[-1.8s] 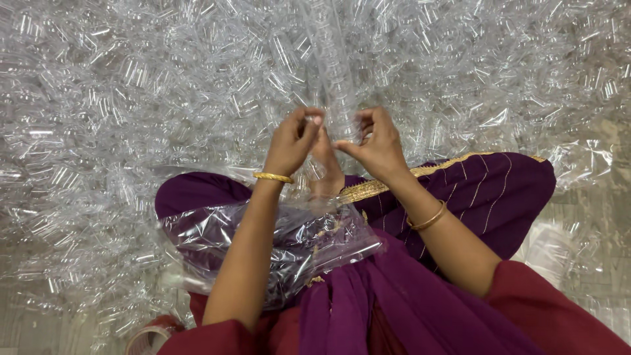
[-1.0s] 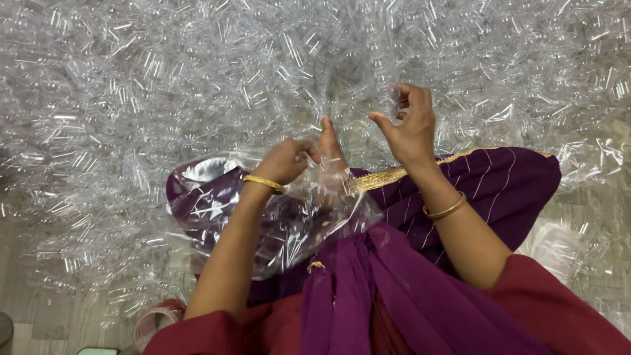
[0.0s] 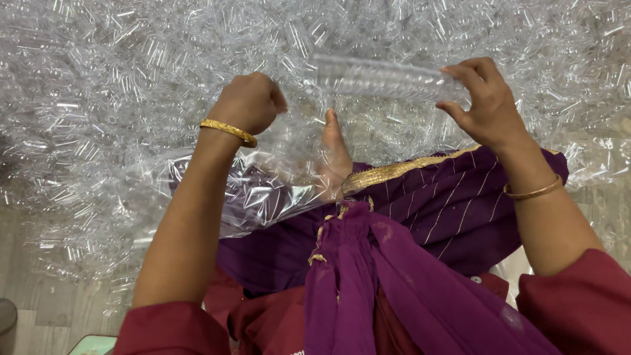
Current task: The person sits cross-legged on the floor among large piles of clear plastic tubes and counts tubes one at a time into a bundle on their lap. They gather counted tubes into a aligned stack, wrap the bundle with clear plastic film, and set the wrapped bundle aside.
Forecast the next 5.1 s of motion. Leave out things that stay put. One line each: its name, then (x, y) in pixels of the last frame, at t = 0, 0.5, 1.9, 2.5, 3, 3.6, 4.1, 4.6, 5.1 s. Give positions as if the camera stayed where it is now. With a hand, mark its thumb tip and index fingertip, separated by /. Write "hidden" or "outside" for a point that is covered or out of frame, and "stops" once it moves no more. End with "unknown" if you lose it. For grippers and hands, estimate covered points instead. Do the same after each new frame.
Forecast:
clear plastic bag: (261, 173) (261, 158) (379, 170) (356, 163) stops
stack of clear plastic tubes: (389, 81) (378, 106) (339, 176) (331, 174) stops
stack of clear plastic tubes: hidden hidden hidden (324, 107) (336, 119) (308, 125) (301, 127) (310, 116) (302, 112)
left hand: (275, 103)/(281, 108) (281, 94)/(293, 81) (303, 83)/(315, 63) (339, 104)/(332, 93) (353, 128)/(329, 94) (320, 124)/(305, 103) (290, 112)/(295, 99) (316, 109)/(299, 87) (309, 128)/(292, 82)
right hand: (438, 108)/(446, 71) (432, 124)/(430, 90) (426, 172)/(419, 159) (386, 105)/(386, 96) (344, 98)/(342, 108) (340, 83)/(342, 84) (300, 88)/(307, 66) (325, 94)/(324, 93) (340, 70)/(342, 69)

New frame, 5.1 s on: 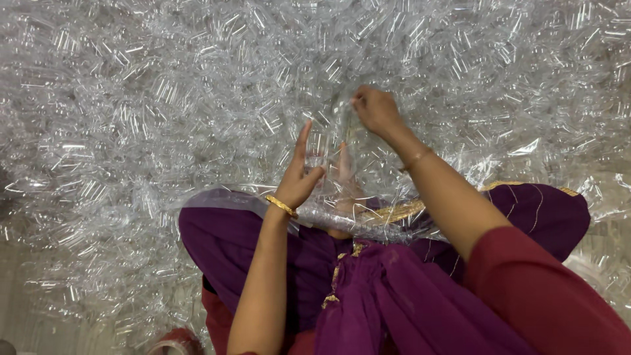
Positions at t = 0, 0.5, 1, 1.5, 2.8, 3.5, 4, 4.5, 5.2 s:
clear plastic bag: (375, 209) (375, 209) (375, 209) (375, 209) (375, 209) (379, 183) (459, 238) (465, 228) (465, 228)
stack of clear plastic tubes: (353, 227) (353, 227) (353, 227) (353, 227) (353, 227) (353, 227) (403, 248) (407, 242) (407, 242)
stack of clear plastic tubes: (317, 150) (316, 145) (288, 127) (267, 97) (514, 102) (394, 193) (407, 231) (416, 227) (416, 227)
left hand: (324, 166)/(307, 120) (320, 169)/(301, 127) (276, 166)/(262, 130) (290, 145)/(267, 112) (458, 175)/(460, 160) (504, 203)/(512, 184) outside (334, 173)/(334, 147) (289, 145)/(303, 136)
right hand: (353, 102)/(354, 100) (336, 103)/(332, 110) (342, 73)/(330, 59) (327, 132)/(326, 105) (512, 183)/(539, 151) (459, 210)/(453, 195) (442, 267)/(448, 247) (602, 231)/(603, 220) (346, 144)/(338, 119)

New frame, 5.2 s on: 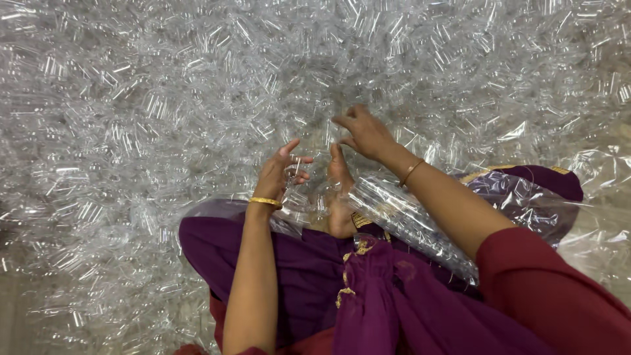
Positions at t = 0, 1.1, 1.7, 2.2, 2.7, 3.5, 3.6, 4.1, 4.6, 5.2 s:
stack of clear plastic tubes: (293, 170) (301, 168) (312, 174) (297, 170) (300, 171) (295, 131) (304, 115) (331, 128) (312, 118) (343, 123)
left hand: (285, 149)/(298, 139) (295, 149)/(305, 142) (313, 164)/(307, 134) (280, 153)/(293, 133) (284, 152)/(295, 135) (313, 170)/(281, 116) (307, 168)/(283, 118) (306, 174)/(303, 132) (292, 176)/(283, 135) (308, 180)/(305, 139)
right hand: (341, 143)/(331, 119) (326, 135)/(308, 118) (321, 141)/(317, 145) (333, 130)/(323, 122) (341, 129)/(338, 104) (388, 145)/(382, 127) (392, 129)/(387, 122) (379, 82)/(367, 88) (388, 48)/(389, 48) (389, 74)/(384, 78)

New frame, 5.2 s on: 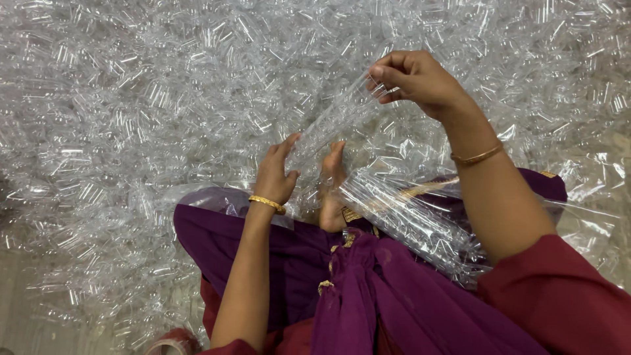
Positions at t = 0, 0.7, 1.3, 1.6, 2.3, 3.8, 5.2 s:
clear plastic bag: (442, 215) (442, 215) (442, 215) (442, 215) (442, 215) (442, 215) (427, 208)
stack of clear plastic tubes: (333, 118) (368, 117) (373, 122) (337, 106) (270, 83) (404, 98) (592, 288)
left hand: (299, 173)/(297, 133) (323, 175)/(322, 134) (316, 180)/(319, 142) (326, 170)/(314, 134) (300, 142)/(270, 105) (374, 142)/(377, 128) (506, 220)/(524, 223)
right hand: (377, 72)/(373, 77) (468, 76)/(479, 56) (443, 103)/(454, 70) (256, 224)/(238, 193) (355, 114)/(336, 105) (412, 175)/(431, 147) (620, 341)/outside

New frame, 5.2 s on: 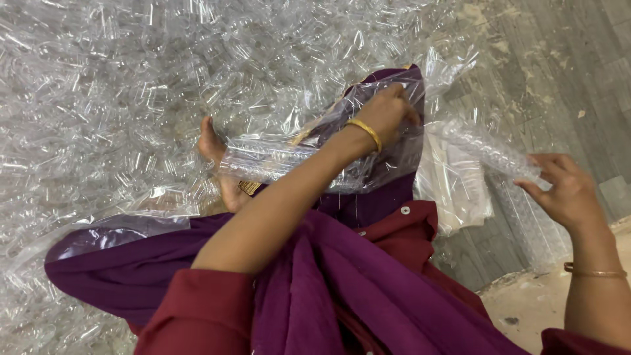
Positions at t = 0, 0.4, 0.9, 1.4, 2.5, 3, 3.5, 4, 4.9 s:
clear plastic bag: (330, 143) (334, 143) (358, 150) (377, 161) (330, 141) stops
stack of clear plastic tubes: (286, 173) (286, 173) (301, 177) (323, 189) hidden hidden hidden hidden hidden
stack of clear plastic tubes: (289, 156) (289, 156) (306, 159) (330, 170) hidden hidden hidden hidden hidden
stack of clear plastic tubes: (485, 150) (452, 143) (355, 140) (350, 152) hidden hidden hidden hidden hidden
stack of clear plastic tubes: hidden hidden hidden hidden hidden (207, 102) (253, 92) (243, 105) (230, 105)
left hand: (397, 123)/(411, 119) (442, 122)/(461, 93) (511, 155)/(525, 130) (532, 214)/(583, 193) (233, 103)/(216, 81) (209, 99)/(191, 73) (246, 81)/(244, 61) (207, 78)/(244, 70) (203, 91)/(233, 85)
right hand: (516, 183)/(529, 158) (490, 161)/(498, 137) (417, 151)/(397, 129) (414, 175)/(396, 151) (437, 33)/(439, 30) (309, 48)/(310, 41) (262, 55)/(252, 63) (263, 19)/outside (241, 69)/(211, 58)

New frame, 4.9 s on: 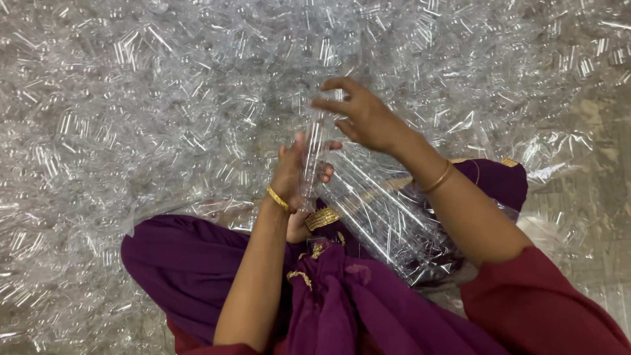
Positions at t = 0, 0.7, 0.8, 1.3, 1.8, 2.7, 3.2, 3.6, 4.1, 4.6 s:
stack of clear plastic tubes: (314, 150) (278, 135) (281, 133) (289, 122) (281, 118) (268, 126) (282, 124) (285, 88) (303, 102) (589, 176)
left hand: (297, 133)/(322, 127) (294, 165)/(268, 128) (295, 164)/(271, 132) (279, 168)/(267, 131) (257, 172)/(240, 138) (249, 185)/(231, 150) (251, 189)/(237, 153) (308, 165)/(285, 134) (289, 156)/(306, 135) (509, 264)/(501, 240)
right hand: (337, 119)/(315, 105) (350, 58)/(350, 53) (338, 85)/(338, 79) (340, 56)/(339, 51) (337, 99)/(335, 78) (301, 130)/(306, 110) (329, 113)/(306, 71) (291, 192)/(293, 158) (312, 199)/(317, 163) (539, 250)/(583, 219)

